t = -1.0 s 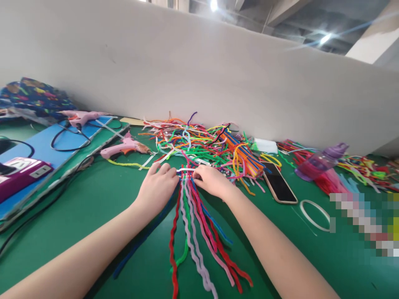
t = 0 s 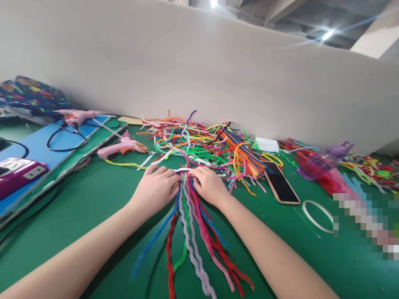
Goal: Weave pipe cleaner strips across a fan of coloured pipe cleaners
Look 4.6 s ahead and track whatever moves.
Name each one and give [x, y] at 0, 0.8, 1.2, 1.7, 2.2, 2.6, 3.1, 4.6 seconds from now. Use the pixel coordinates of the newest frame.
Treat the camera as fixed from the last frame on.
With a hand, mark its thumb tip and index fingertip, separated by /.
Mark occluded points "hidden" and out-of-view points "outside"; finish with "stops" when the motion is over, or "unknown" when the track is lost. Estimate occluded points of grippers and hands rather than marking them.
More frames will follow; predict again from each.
left hand: [179, 181]/[180, 181] [179, 182]/[183, 180] [179, 182]/[183, 179] [180, 182]/[181, 182] [177, 180]/[177, 181] [176, 179]/[180, 181] [175, 179]/[177, 181] [187, 189]/[195, 176]
right hand: [194, 179]/[189, 177] [188, 182]/[187, 179] [188, 182]/[186, 180] [193, 180]/[191, 181] [193, 179]/[191, 180] [192, 178]/[190, 181] [193, 178]/[190, 178] [194, 187]/[193, 188]

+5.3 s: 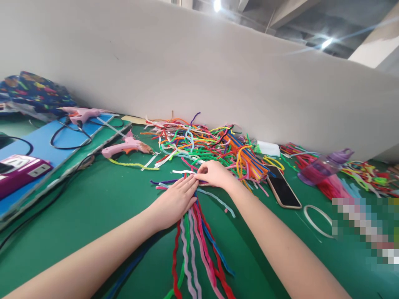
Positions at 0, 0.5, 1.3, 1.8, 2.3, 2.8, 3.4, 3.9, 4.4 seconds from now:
short white pipe cleaner: [187, 172] [186, 172] [185, 170] [184, 168] [194, 162] [193, 169] stops
left hand: [197, 198]/[202, 183] [196, 198]/[202, 183] [197, 198]/[200, 184] [195, 197]/[196, 186] [195, 197]/[198, 186] [196, 197]/[197, 184] [196, 197]/[196, 184] stops
right hand: [195, 175]/[198, 175] [195, 174]/[198, 177] [192, 168]/[192, 171] [187, 164]/[190, 167] [200, 158]/[203, 162] [197, 167]/[199, 170] [195, 167]/[196, 170] [195, 169]/[196, 173] [194, 169]/[196, 173]

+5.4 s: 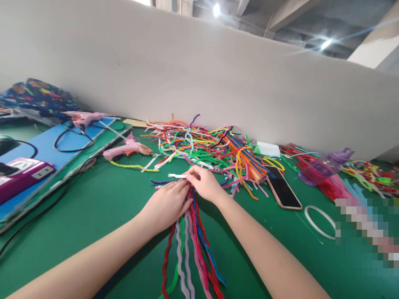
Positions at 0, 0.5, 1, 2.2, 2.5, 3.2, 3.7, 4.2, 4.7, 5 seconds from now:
short white pipe cleaner: [182, 176] [183, 178] [184, 178] [185, 178] [186, 178] [189, 179] [189, 178] [188, 178] [193, 179] [188, 178]
left hand: [191, 199]/[192, 187] [192, 198]/[193, 186] [191, 197]/[193, 186] [190, 192]/[188, 188] [191, 192]/[188, 188] [190, 189]/[189, 181] [189, 186]/[184, 182] [175, 178]/[173, 179] [192, 189]/[193, 183] [199, 202]/[201, 186]
right hand: [187, 175]/[188, 179] [191, 177]/[196, 181] [190, 176]/[196, 180] [192, 176]/[199, 183] [192, 179]/[202, 185] [195, 180]/[205, 184] [199, 180]/[205, 181] [202, 180]/[207, 179] [199, 173]/[197, 171] [199, 176]/[197, 177]

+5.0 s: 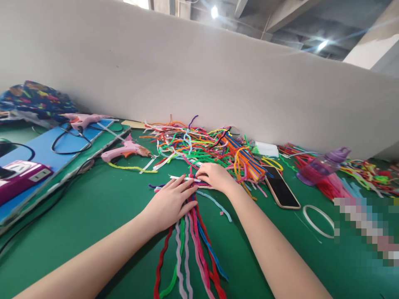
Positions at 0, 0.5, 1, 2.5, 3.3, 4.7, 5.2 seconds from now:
pale pink pipe cleaner: [163, 163] [163, 163] [163, 163] [164, 162] [180, 162] [188, 156] [184, 158]
left hand: [197, 202]/[199, 187] [198, 202]/[200, 187] [196, 201]/[199, 189] [196, 202]/[198, 190] [194, 200]/[196, 187] [164, 163]/[166, 154] [172, 169]/[172, 163]
right hand: [198, 177]/[196, 177] [195, 179]/[195, 180] [194, 179]/[194, 180] [171, 157]/[171, 159] [189, 166]/[186, 166] [201, 159]/[198, 160] [197, 165]/[192, 164]

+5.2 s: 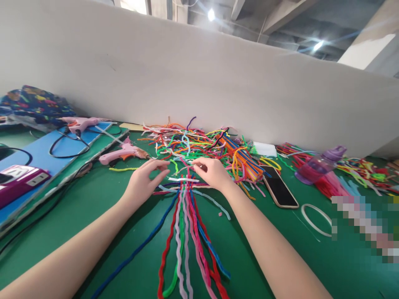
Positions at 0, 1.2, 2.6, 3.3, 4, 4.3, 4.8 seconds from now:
pale pink pipe cleaner: [182, 160] [185, 170] [186, 179] stops
left hand: [170, 171]/[170, 165] [173, 173]/[174, 173] [172, 176]/[175, 181] [168, 178]/[175, 184] [164, 176]/[173, 184] [165, 171]/[172, 176] [182, 178]/[184, 174]
right hand: [195, 167]/[191, 166] [202, 169]/[197, 171] [196, 178]/[196, 180] [196, 179]/[198, 182] [198, 179]/[199, 178] [203, 174]/[200, 172] [194, 179]/[189, 177]

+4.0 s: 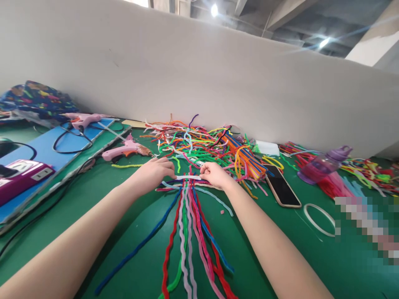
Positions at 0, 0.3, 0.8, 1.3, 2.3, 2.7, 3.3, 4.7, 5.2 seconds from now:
woven fan of coloured pipe cleaners: [188, 213] [188, 213] [189, 213] [189, 213] [189, 214] [189, 214] [189, 214] [198, 248] [189, 211]
left hand: [166, 173]/[175, 181] [167, 168]/[174, 173] [184, 176]/[186, 171] [184, 179]/[184, 179] [179, 178]/[177, 179] [178, 178]/[176, 179] [176, 178]/[174, 181] unknown
right hand: [200, 177]/[200, 176] [205, 171]/[202, 170] [196, 176]/[191, 174] [196, 176]/[191, 175] [199, 174]/[197, 175] [200, 176]/[198, 177] [204, 176]/[202, 175] [205, 170]/[199, 169] [197, 179]/[188, 180]

